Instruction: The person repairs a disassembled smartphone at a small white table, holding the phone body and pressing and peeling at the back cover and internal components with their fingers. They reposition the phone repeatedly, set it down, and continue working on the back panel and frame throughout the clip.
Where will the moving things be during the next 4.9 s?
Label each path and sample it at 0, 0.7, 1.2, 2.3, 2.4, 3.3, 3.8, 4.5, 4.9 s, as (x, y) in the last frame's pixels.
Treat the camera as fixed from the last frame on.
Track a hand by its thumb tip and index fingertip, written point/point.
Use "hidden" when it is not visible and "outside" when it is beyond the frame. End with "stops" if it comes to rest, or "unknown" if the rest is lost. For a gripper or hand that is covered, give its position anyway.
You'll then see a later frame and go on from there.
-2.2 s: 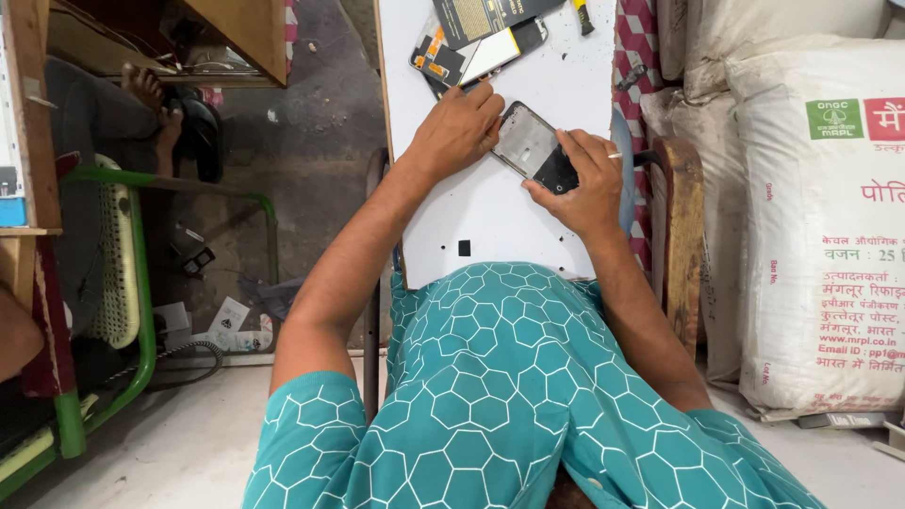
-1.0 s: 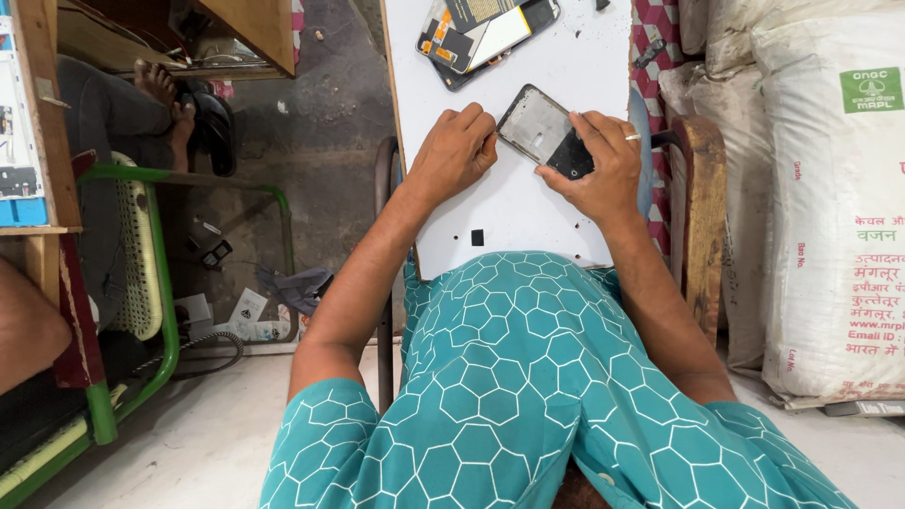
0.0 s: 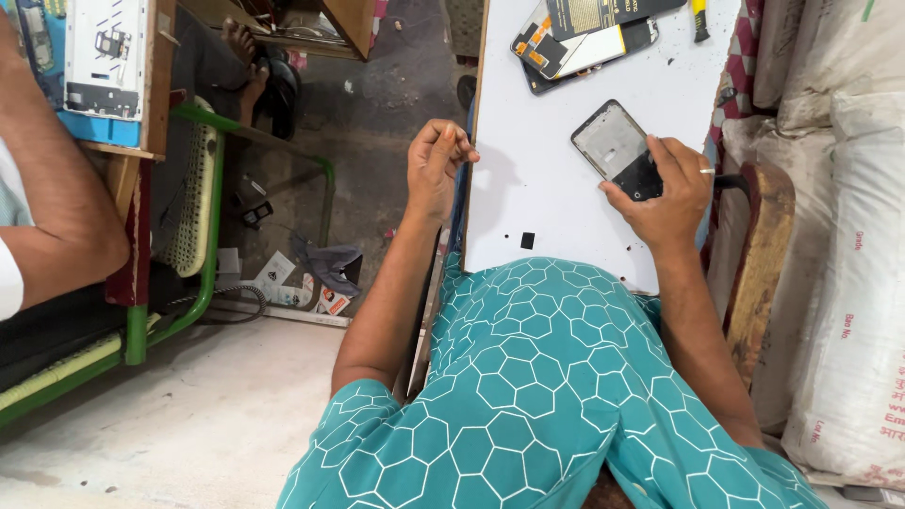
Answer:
disassembled black smartphone body with silver interior: (619, 150) (623, 152) (624, 154) (635, 168) (636, 171) (635, 171) (637, 170) (629, 165) (623, 152)
left hand: (448, 130)/(458, 140) (582, 129)/(583, 108) (602, 114)/(592, 110) (625, 118)/(623, 118) (625, 119)/(625, 116) (619, 115)/(619, 116) (619, 126)/(620, 122) (616, 119)/(614, 119) (596, 117)/(600, 111)

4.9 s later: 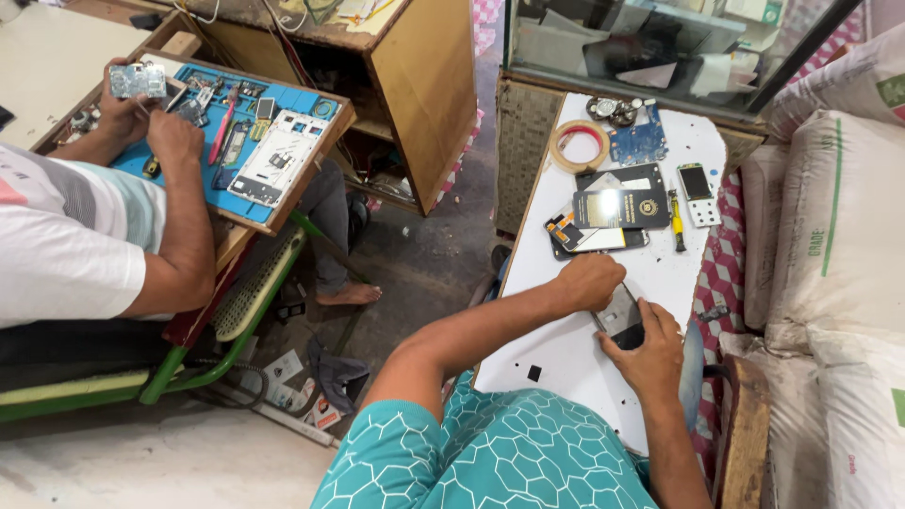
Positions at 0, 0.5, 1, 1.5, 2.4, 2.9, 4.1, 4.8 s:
left hand: (602, 289)/(606, 285) (602, 292)/(602, 284) (601, 290)/(602, 283) (606, 287)/(599, 285) (502, 270)/(505, 278) (538, 286)/(547, 289) (564, 292)/(562, 276) (615, 281)/(604, 278)
right hand: (600, 337)/(642, 302) (593, 326)/(629, 294) (593, 325)/(629, 294) (592, 325)/(629, 294) (595, 327)/(624, 290) (592, 327)/(627, 296) stops

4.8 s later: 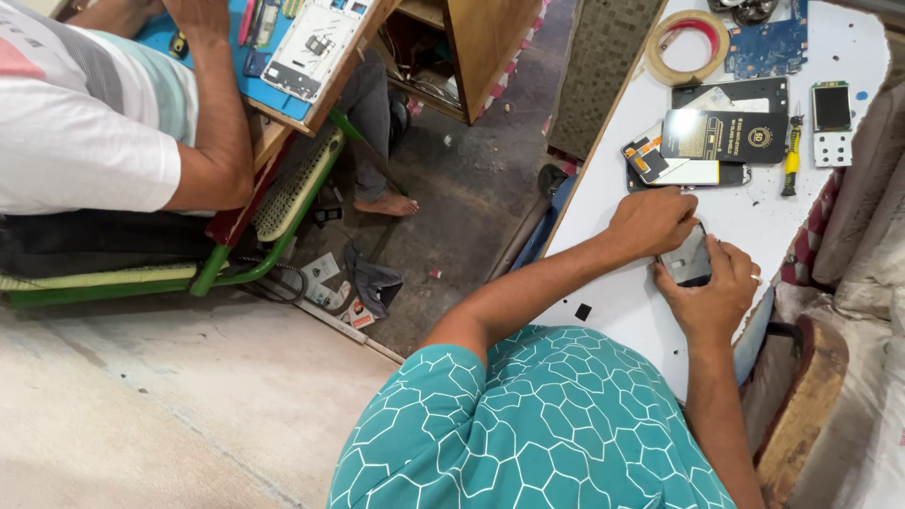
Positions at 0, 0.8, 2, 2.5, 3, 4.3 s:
left hand: (695, 222)/(682, 218) (691, 223)/(690, 217) (676, 222)/(686, 214) (663, 224)/(675, 220) (659, 223)/(672, 218) (675, 228)/(667, 225)

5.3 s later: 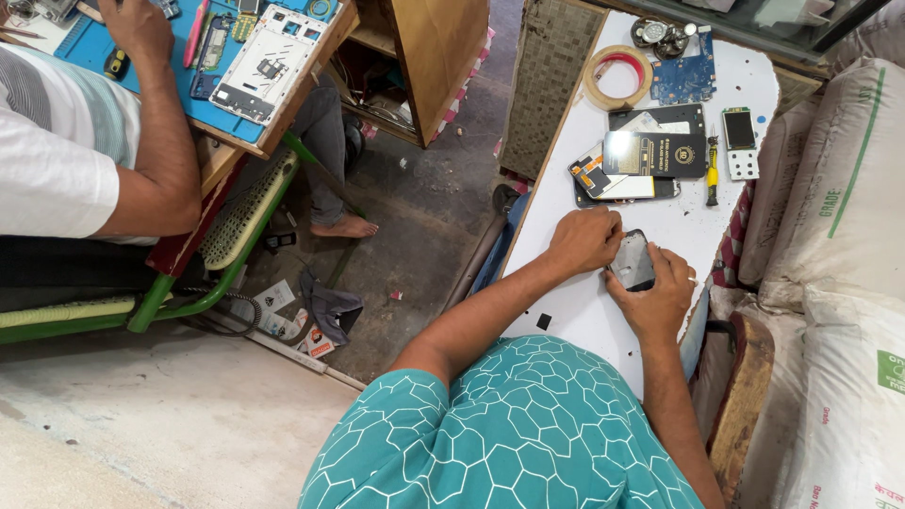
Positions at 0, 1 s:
left hand: (619, 234)/(611, 235) (595, 289)/(619, 269)

